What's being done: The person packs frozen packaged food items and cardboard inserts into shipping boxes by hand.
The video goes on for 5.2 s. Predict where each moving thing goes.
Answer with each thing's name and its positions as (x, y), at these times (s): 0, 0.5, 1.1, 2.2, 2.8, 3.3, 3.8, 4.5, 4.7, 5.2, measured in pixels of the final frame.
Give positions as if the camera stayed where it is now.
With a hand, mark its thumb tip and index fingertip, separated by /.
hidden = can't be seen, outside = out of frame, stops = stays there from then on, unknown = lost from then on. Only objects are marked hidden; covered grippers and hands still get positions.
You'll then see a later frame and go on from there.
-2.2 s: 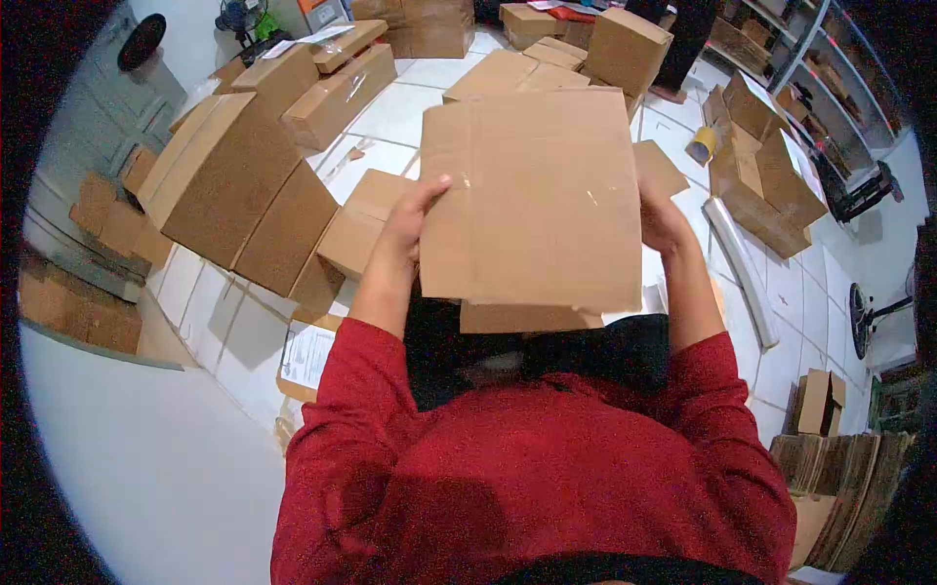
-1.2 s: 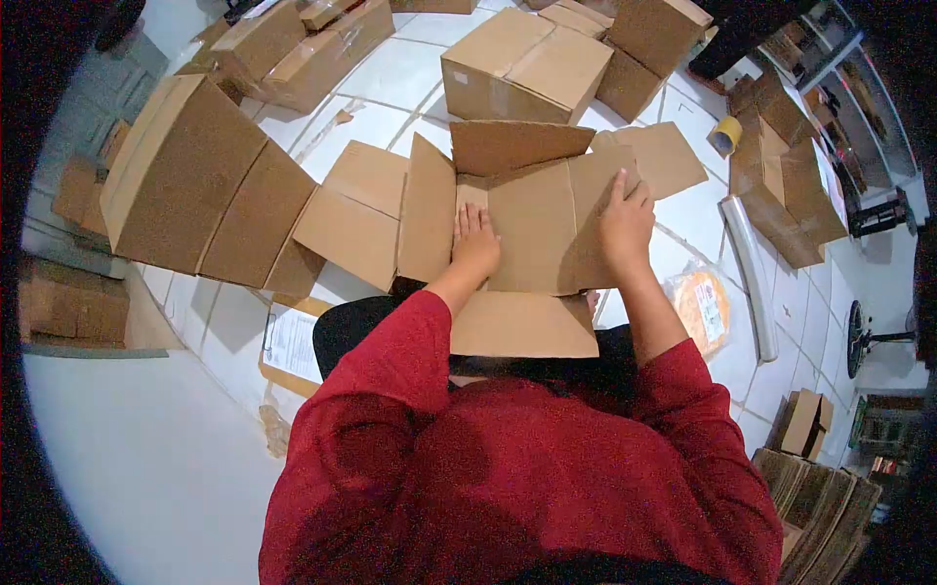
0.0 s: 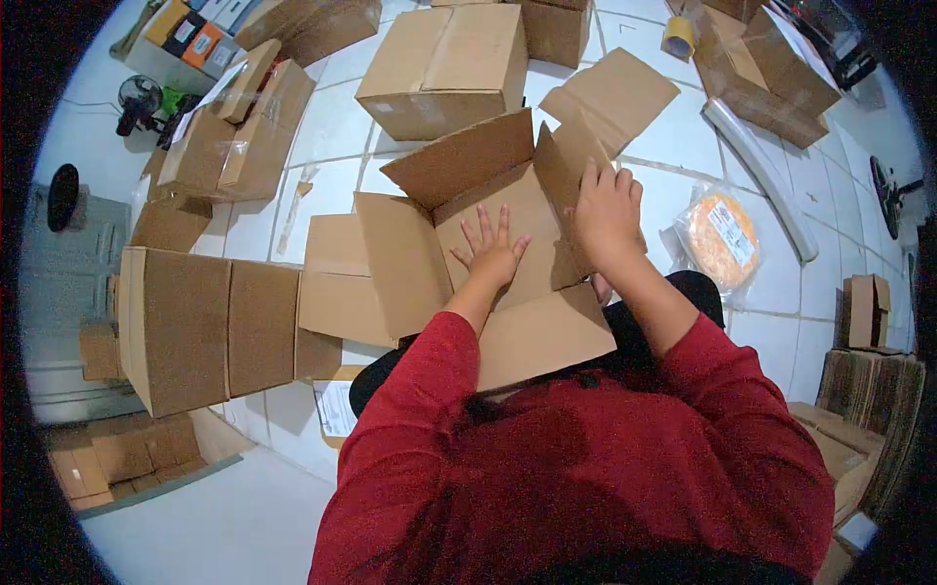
creased cardboard insert sheet: (524, 222) (507, 209) (505, 227) (426, 204) (424, 191) (522, 206) (525, 224) (516, 197) (522, 212) (539, 242)
right hand: (580, 210)/(595, 167) (530, 237)/(541, 196) (555, 218)/(549, 187) (520, 224)/(528, 210) (498, 216)/(498, 213) (478, 276)/(469, 267) (454, 296)/(444, 284) (511, 250)/(480, 245) (524, 275)/(486, 259) (567, 360)/(527, 336)

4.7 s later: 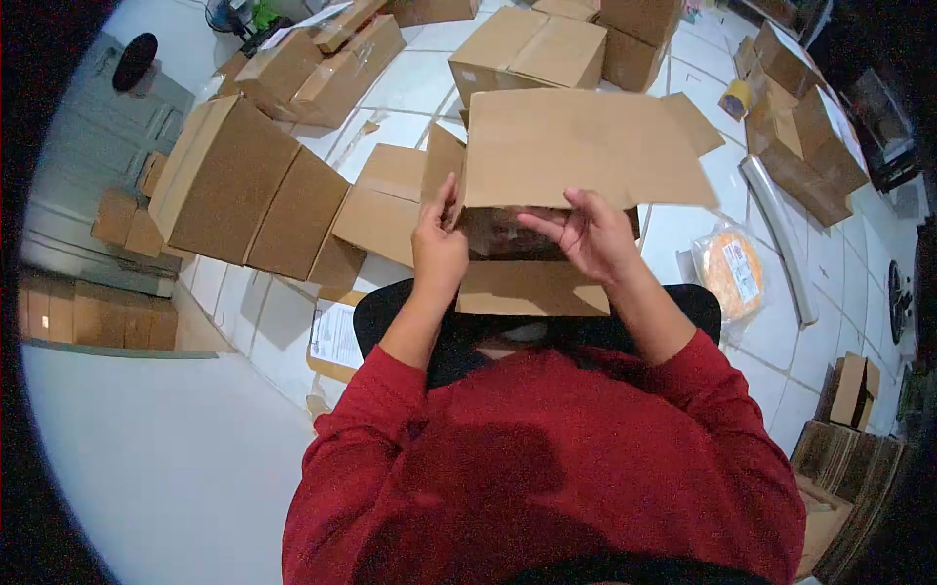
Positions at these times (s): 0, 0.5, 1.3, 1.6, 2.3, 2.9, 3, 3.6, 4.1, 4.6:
creased cardboard insert sheet: (578, 149) (591, 159) (575, 275) (580, 309) (559, 424) (545, 434) (544, 430) (603, 188) (566, 174) (552, 169)
frozen food pack with red label: hidden hidden hidden (518, 191) (518, 191) (518, 191) (518, 191) (518, 191) (500, 186) hidden
left hand: (456, 225)/(457, 182) (490, 250)/(472, 207) (411, 269)/(453, 240) (492, 314)/(498, 292) (502, 420)/(489, 360) (494, 469)/(522, 429) (494, 467)/(523, 430) (426, 229)/(436, 216) (492, 185)/(506, 190) (490, 215)/(500, 218)
right hand: (571, 188)/(543, 175) (591, 261)/(558, 246) (682, 281)/(676, 247) (672, 318)/(667, 286) (625, 447)/(644, 371) (634, 470)/(582, 441) (631, 465)/(583, 441) (692, 219)/(704, 201) (622, 185)/(622, 182) (621, 157)/(626, 162)

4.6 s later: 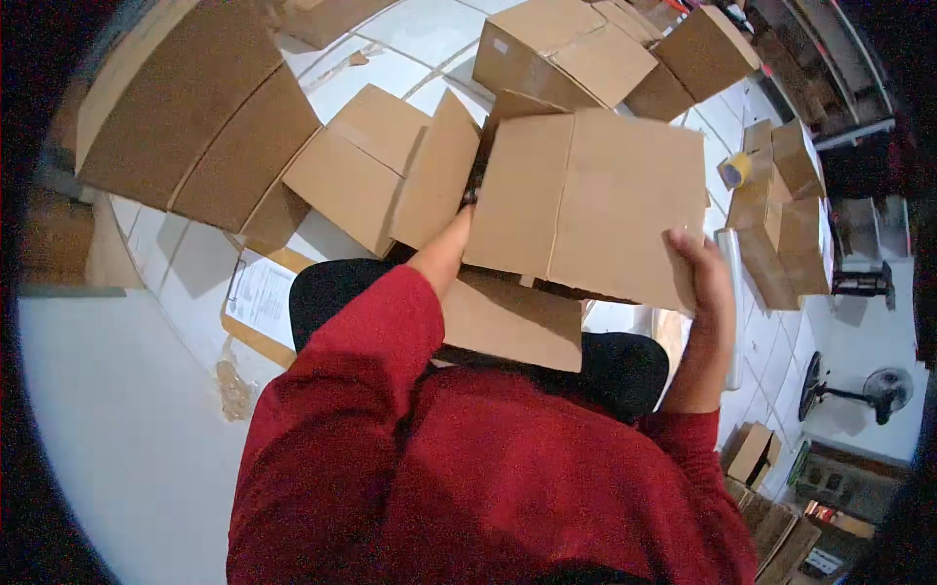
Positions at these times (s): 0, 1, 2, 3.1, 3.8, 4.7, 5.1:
creased cardboard insert sheet: (589, 205) (537, 206) (493, 182) (496, 181) (474, 179) (463, 176) (473, 178)
frozen food pack with red label: hidden hidden (561, 204) (534, 194) (502, 188) (541, 201) (541, 201)
frozen food pack with red label: (557, 212) (557, 212) (557, 212) (557, 212) (557, 212) (591, 169) (501, 188)
left hand: (486, 219)/(489, 220) (505, 271)/(495, 217) (483, 248)/(482, 232) (480, 248)/(471, 218) (457, 247)/(450, 233) (451, 246)/(440, 239) (459, 246)/(447, 232)
right hand: (675, 234)/(665, 231) (556, 228)/(555, 222) (424, 214)/(424, 216) (520, 209)/(554, 204) (506, 195)/(524, 201) (577, 190)/(596, 183) (517, 179)/(533, 189)

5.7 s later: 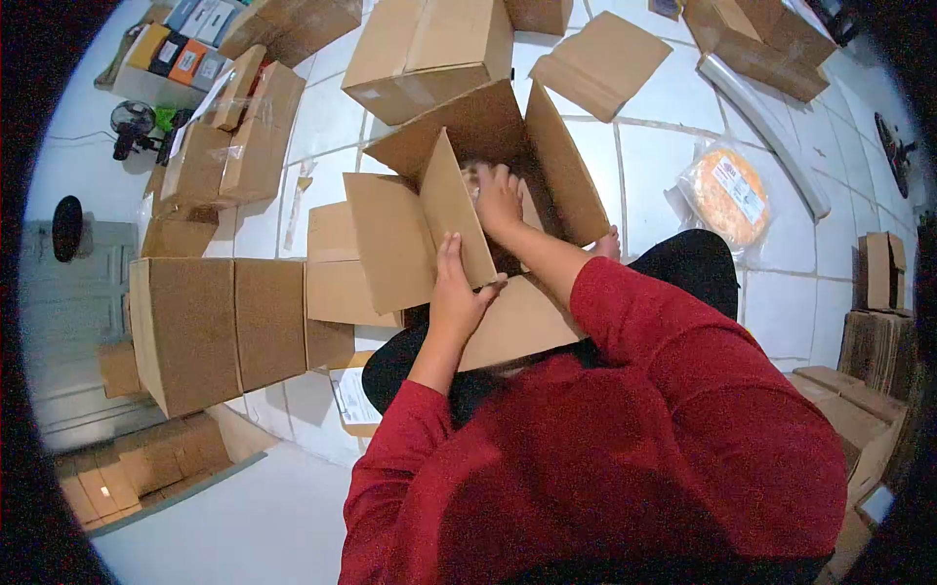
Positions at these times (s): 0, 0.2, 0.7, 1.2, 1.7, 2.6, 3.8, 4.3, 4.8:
creased cardboard insert sheet: (454, 212) (447, 213) (424, 217) (425, 215) (424, 217) (420, 218) (419, 219) (479, 207) (475, 207)
frozen food pack with red label: (473, 181) (470, 201) (459, 206) (470, 221) (506, 156) (507, 184) (537, 182) (537, 182) hidden
left hand: (496, 276)/(451, 234) (486, 279)/(438, 239) (449, 281)/(424, 245) (448, 282)/(423, 244) (446, 282)/(420, 244) (444, 284)/(420, 248) (447, 281)/(426, 268) (484, 276)/(449, 226) (490, 269)/(486, 213)
right hand: (467, 191)/(479, 165) (468, 198)/(476, 172) (470, 165)/(483, 162) (449, 186)/(475, 166) (507, 160)/(525, 140) (485, 196)/(506, 161) (440, 195)/(441, 212) (473, 179)/(470, 194) (490, 201)/(495, 162)

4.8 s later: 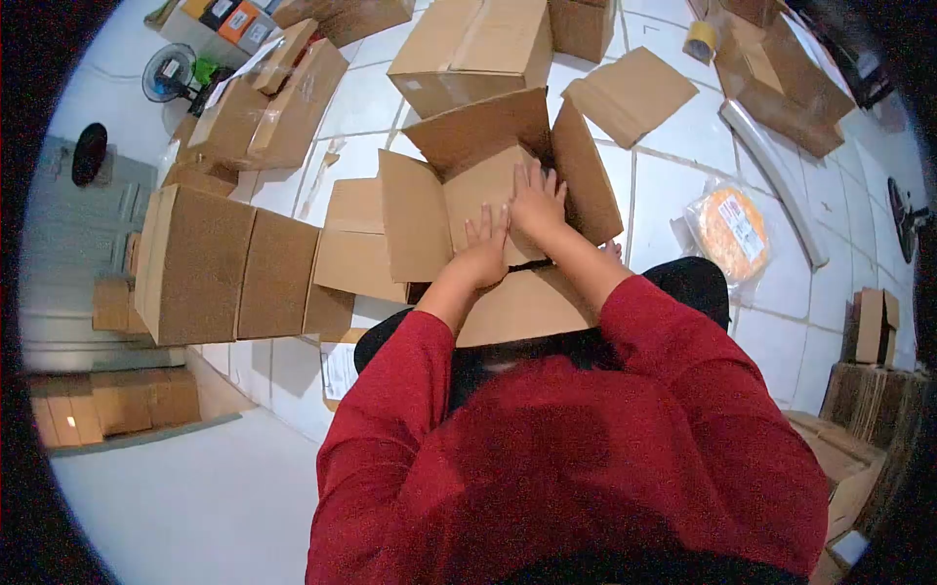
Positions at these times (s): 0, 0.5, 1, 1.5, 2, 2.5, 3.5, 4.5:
left hand: (498, 262)/(504, 209) (509, 264)/(508, 214) (516, 220)/(501, 183) (497, 205)/(474, 177) (495, 207)/(471, 184) (486, 231)/(471, 208) (474, 250)/(480, 218) (515, 231)/(492, 195)
right hand: (510, 198)/(520, 163) (529, 202)/(532, 167) (522, 215)/(525, 182) (515, 198)/(517, 167) (510, 196)/(519, 163) (517, 204)/(546, 179) (518, 172)/(521, 187) (525, 179)/(527, 153)

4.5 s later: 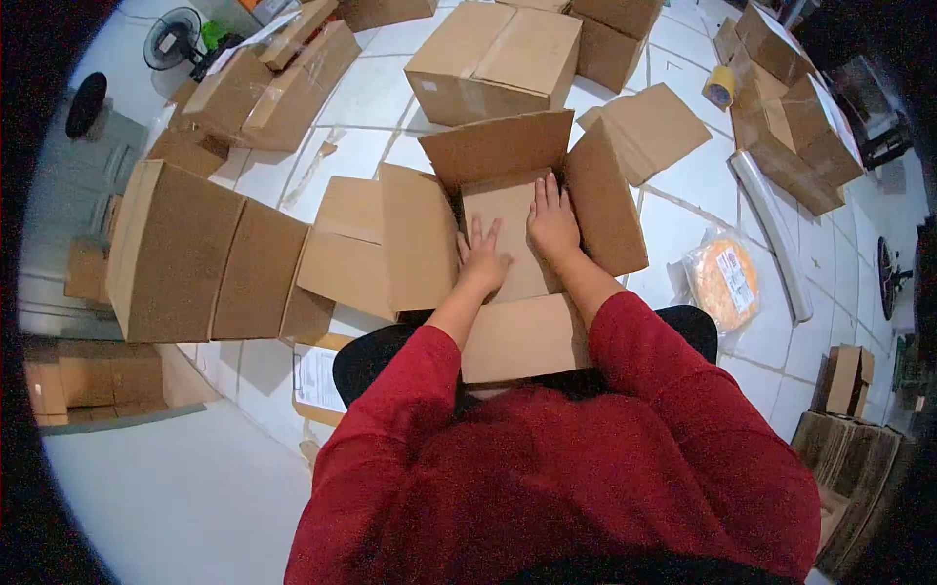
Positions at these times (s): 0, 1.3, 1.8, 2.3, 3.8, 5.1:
creased cardboard insert sheet: (512, 234) (508, 229) (508, 223) (509, 225) (470, 192) (461, 191)
left hand: (516, 259)/(498, 218) (541, 273)/(520, 226) (547, 290)/(535, 231) (554, 294)/(548, 233) (462, 273)/(446, 228) (461, 273)/(443, 227)
right hand: (534, 206)/(540, 180) (544, 219)/(546, 236) (541, 221)/(552, 227) unknown

